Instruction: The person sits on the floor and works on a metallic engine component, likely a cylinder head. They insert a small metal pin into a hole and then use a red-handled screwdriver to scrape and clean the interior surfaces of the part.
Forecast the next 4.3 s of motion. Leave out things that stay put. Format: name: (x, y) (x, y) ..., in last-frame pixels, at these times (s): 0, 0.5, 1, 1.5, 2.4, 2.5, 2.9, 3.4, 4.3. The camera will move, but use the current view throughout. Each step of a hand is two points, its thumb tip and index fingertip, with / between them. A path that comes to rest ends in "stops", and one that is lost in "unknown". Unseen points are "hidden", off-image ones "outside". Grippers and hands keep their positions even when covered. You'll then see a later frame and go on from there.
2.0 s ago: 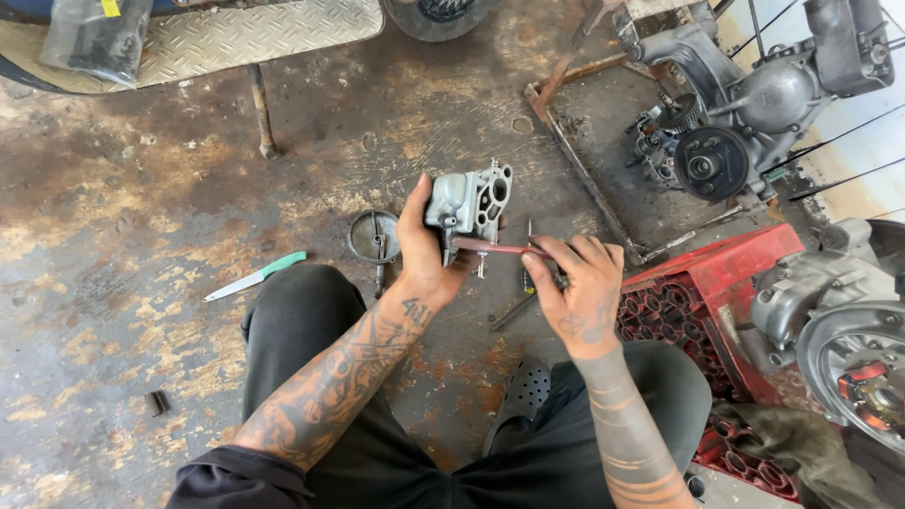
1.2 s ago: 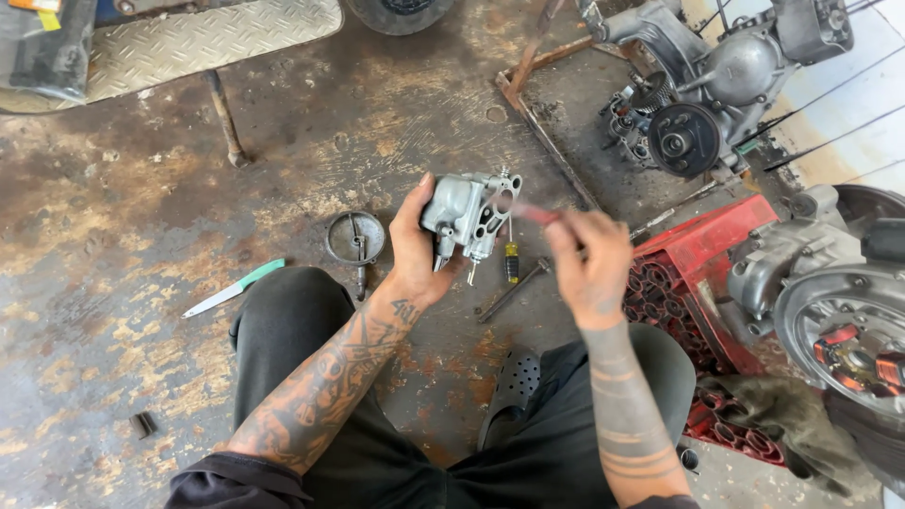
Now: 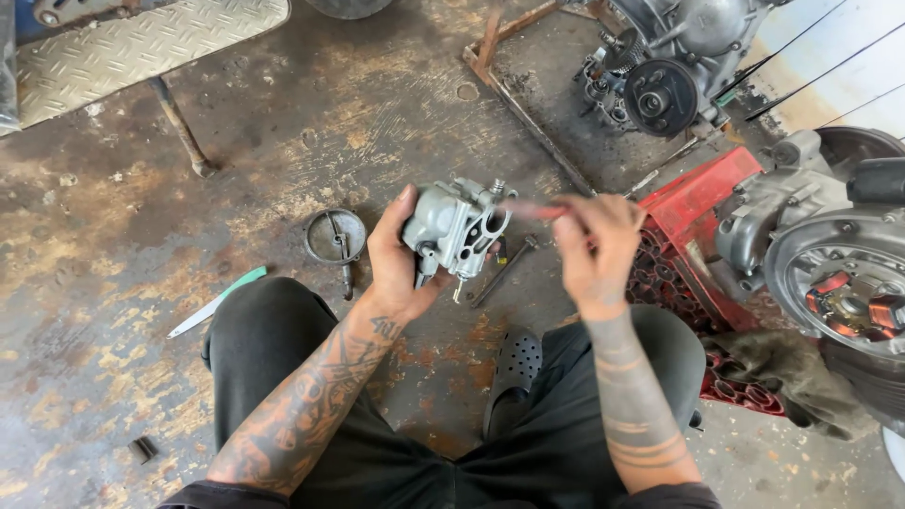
red-handled brush: (543, 212) (488, 256) (535, 199) (499, 229) (493, 241) (534, 213) (526, 224) (526, 219) (494, 251)
left hand: (406, 174)/(455, 199) (399, 173)/(434, 197) (405, 178)/(445, 198) (392, 182)/(449, 204) (395, 189)/(448, 202) (401, 181)/(458, 200) (409, 187)/(467, 205) (405, 191)/(464, 203) (400, 192)/(449, 211)
right hand: (556, 212)/(548, 202) (503, 252)/(510, 234) (551, 207)/(548, 201) (517, 232)/(520, 229) (515, 243)/(522, 234) (553, 218)/(548, 219) (541, 227)/(536, 225) (542, 227)/(539, 227) (507, 255)/(514, 253)

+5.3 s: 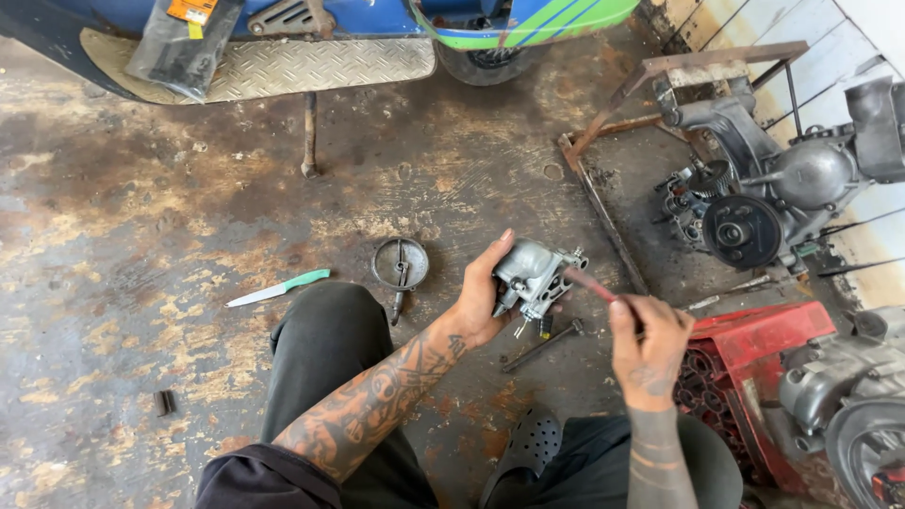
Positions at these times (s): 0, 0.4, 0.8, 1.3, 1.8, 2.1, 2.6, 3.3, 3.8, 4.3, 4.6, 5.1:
red-handled brush: (600, 290) (602, 297) (572, 312) (585, 304) (586, 306) (582, 310) (581, 307) (591, 297) (571, 309) (613, 283) (610, 284) (561, 310)
left hand: (514, 221)/(549, 253) (512, 225)/(553, 259) (495, 234)/(532, 254) (499, 221)/(533, 245) (490, 223)/(527, 245) (497, 215)/(537, 246) (494, 220)/(537, 247) (502, 225)/(550, 256) (497, 230)/(538, 255) (499, 216)/(550, 251) (503, 219)/(547, 253) (497, 235)/(529, 249)
right hand: (615, 301)/(610, 303) (613, 303)/(609, 303) (581, 317)/(585, 312) (594, 309)/(600, 302) (599, 308)/(604, 297) (590, 317)/(603, 304) (592, 313)/(599, 302) (600, 302)/(599, 296) (578, 314)/(596, 297) (627, 295)/(624, 312) (614, 299)/(620, 324) (571, 315)/(586, 331)

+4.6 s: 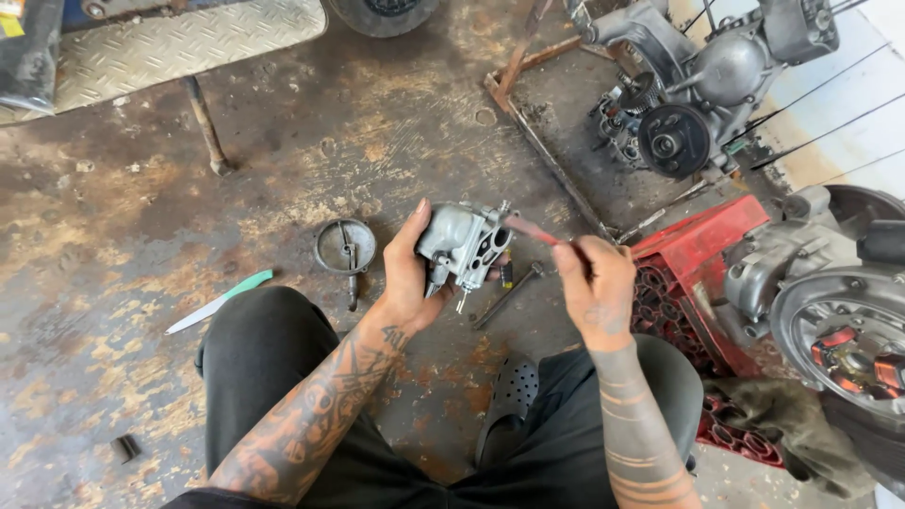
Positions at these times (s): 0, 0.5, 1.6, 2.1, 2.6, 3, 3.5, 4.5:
red-handled brush: (546, 238) (503, 274) (534, 253) (543, 237) (508, 273) (522, 248) (507, 262) (513, 261)
right hand: (551, 252)/(563, 276) (512, 277)/(531, 290) (550, 255)/(566, 267) (557, 247)/(564, 262) (516, 276)/(531, 283) (533, 256)/(543, 275) (519, 269)/(528, 289) (526, 268)/(541, 295)

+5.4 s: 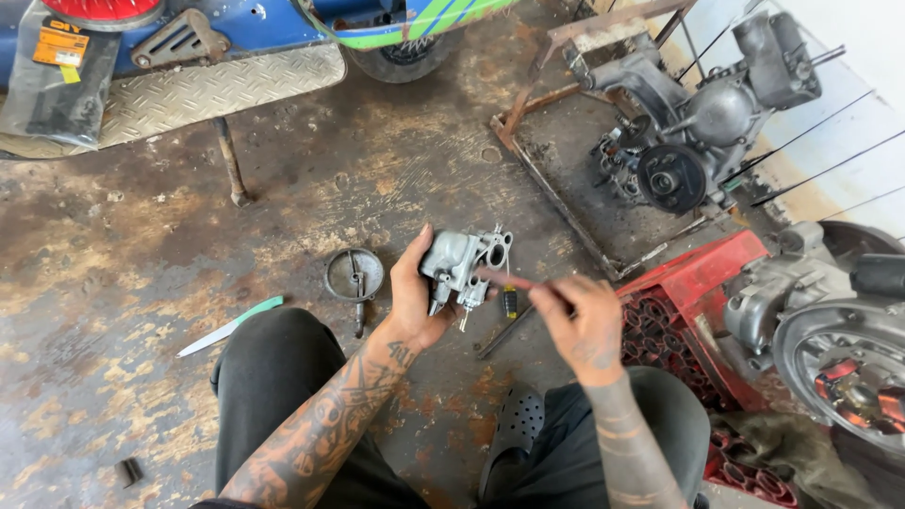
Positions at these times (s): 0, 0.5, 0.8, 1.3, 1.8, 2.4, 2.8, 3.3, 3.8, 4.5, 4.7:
red-handled brush: (519, 283) (519, 283) (513, 297) (543, 270) (544, 293) (560, 297) (537, 275) (545, 299) (531, 292) (549, 258) (528, 274)
left hand: (418, 225)/(471, 242) (426, 226)/(479, 246) (418, 232)/(464, 246) (455, 233)/(461, 235) (443, 230)/(454, 245) (441, 226)/(478, 238) (426, 217)/(461, 234) (447, 239)/(460, 224) (426, 225)/(460, 223) (427, 216)/(473, 241) (426, 223)/(470, 246)
right hand: (530, 289)/(538, 301) (526, 289)/(544, 299) (518, 298)/(541, 305) (544, 278)/(572, 276) (553, 305)/(568, 291) (583, 293)/(565, 322) (548, 295)/(559, 284) (549, 315)/(558, 289) (556, 299)/(545, 316) (562, 266)/(562, 273) (541, 283)/(546, 290)

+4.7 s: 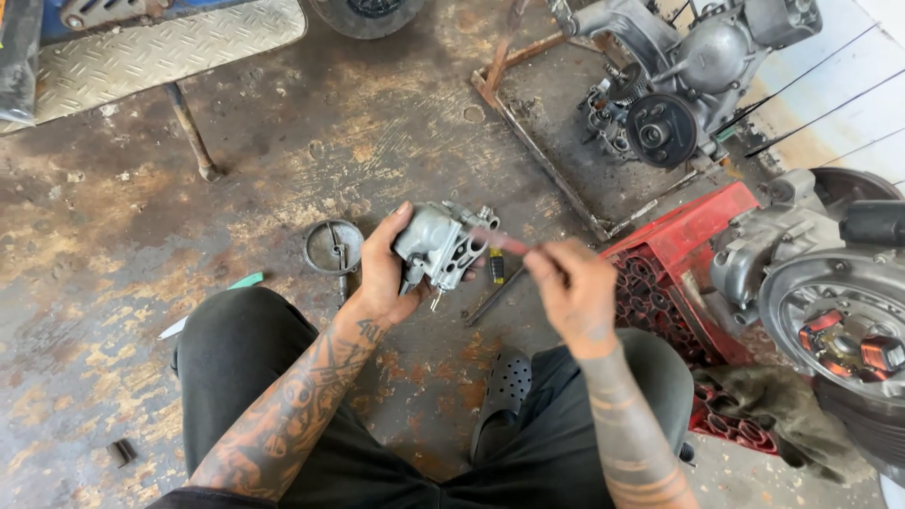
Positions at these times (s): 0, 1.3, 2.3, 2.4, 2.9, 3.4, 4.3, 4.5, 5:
red-handled brush: (511, 246) (496, 241) (509, 238) (510, 239) (476, 262) (511, 239) (505, 243) (491, 260) (486, 266)
left hand: (400, 196)/(450, 219) (393, 193)/(447, 221) (397, 191)/(451, 216) (398, 191)/(452, 218) (407, 200)/(458, 223) (405, 198)/(456, 223) (411, 202)/(448, 225) (421, 214)/(438, 232) (424, 212)/(429, 232)
right hand: (524, 255)/(530, 262) (511, 248)/(518, 261) (525, 248)/(528, 265) (527, 248)/(527, 269) (492, 266)/(503, 287) (525, 249)/(529, 272) (521, 251)/(526, 266) (506, 263)/(516, 272) (498, 268)/(516, 267)

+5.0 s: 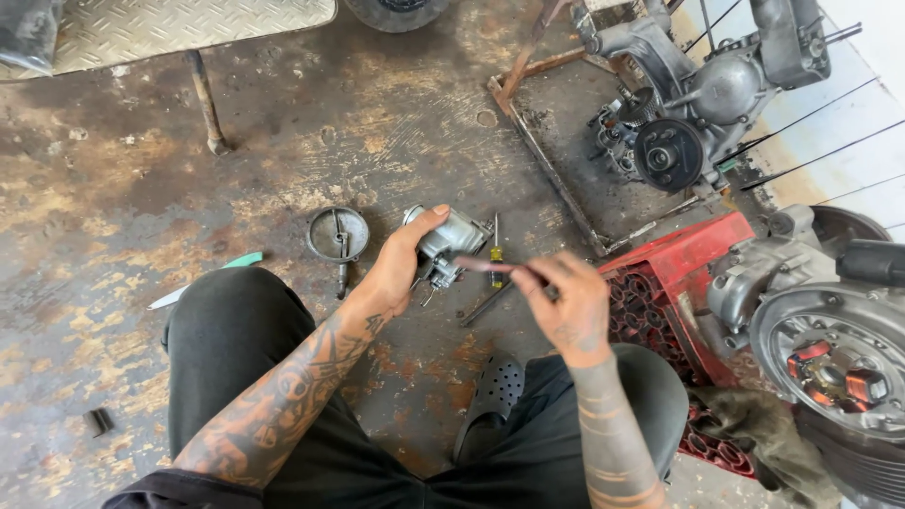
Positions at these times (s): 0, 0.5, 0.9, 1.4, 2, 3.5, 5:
silver metal carburetor: (451, 243) (445, 244) (457, 254) (459, 257) (466, 260) (455, 253) (465, 262)
red-handled brush: (498, 267) (477, 275) (505, 255) (501, 253) (510, 252) (526, 260) (498, 253)
left hand: (443, 208)/(443, 228) (439, 205)/(442, 229) (449, 221)/(453, 232) (466, 229)/(458, 223) (435, 225)/(455, 225) (424, 261)/(455, 196) (443, 247)/(465, 209)
right hand: (511, 270)/(528, 271) (490, 282)/(499, 288) (524, 260)/(522, 275) (514, 267)/(524, 306) (527, 265)/(540, 301) (539, 269)/(539, 269) (516, 278)/(515, 285)

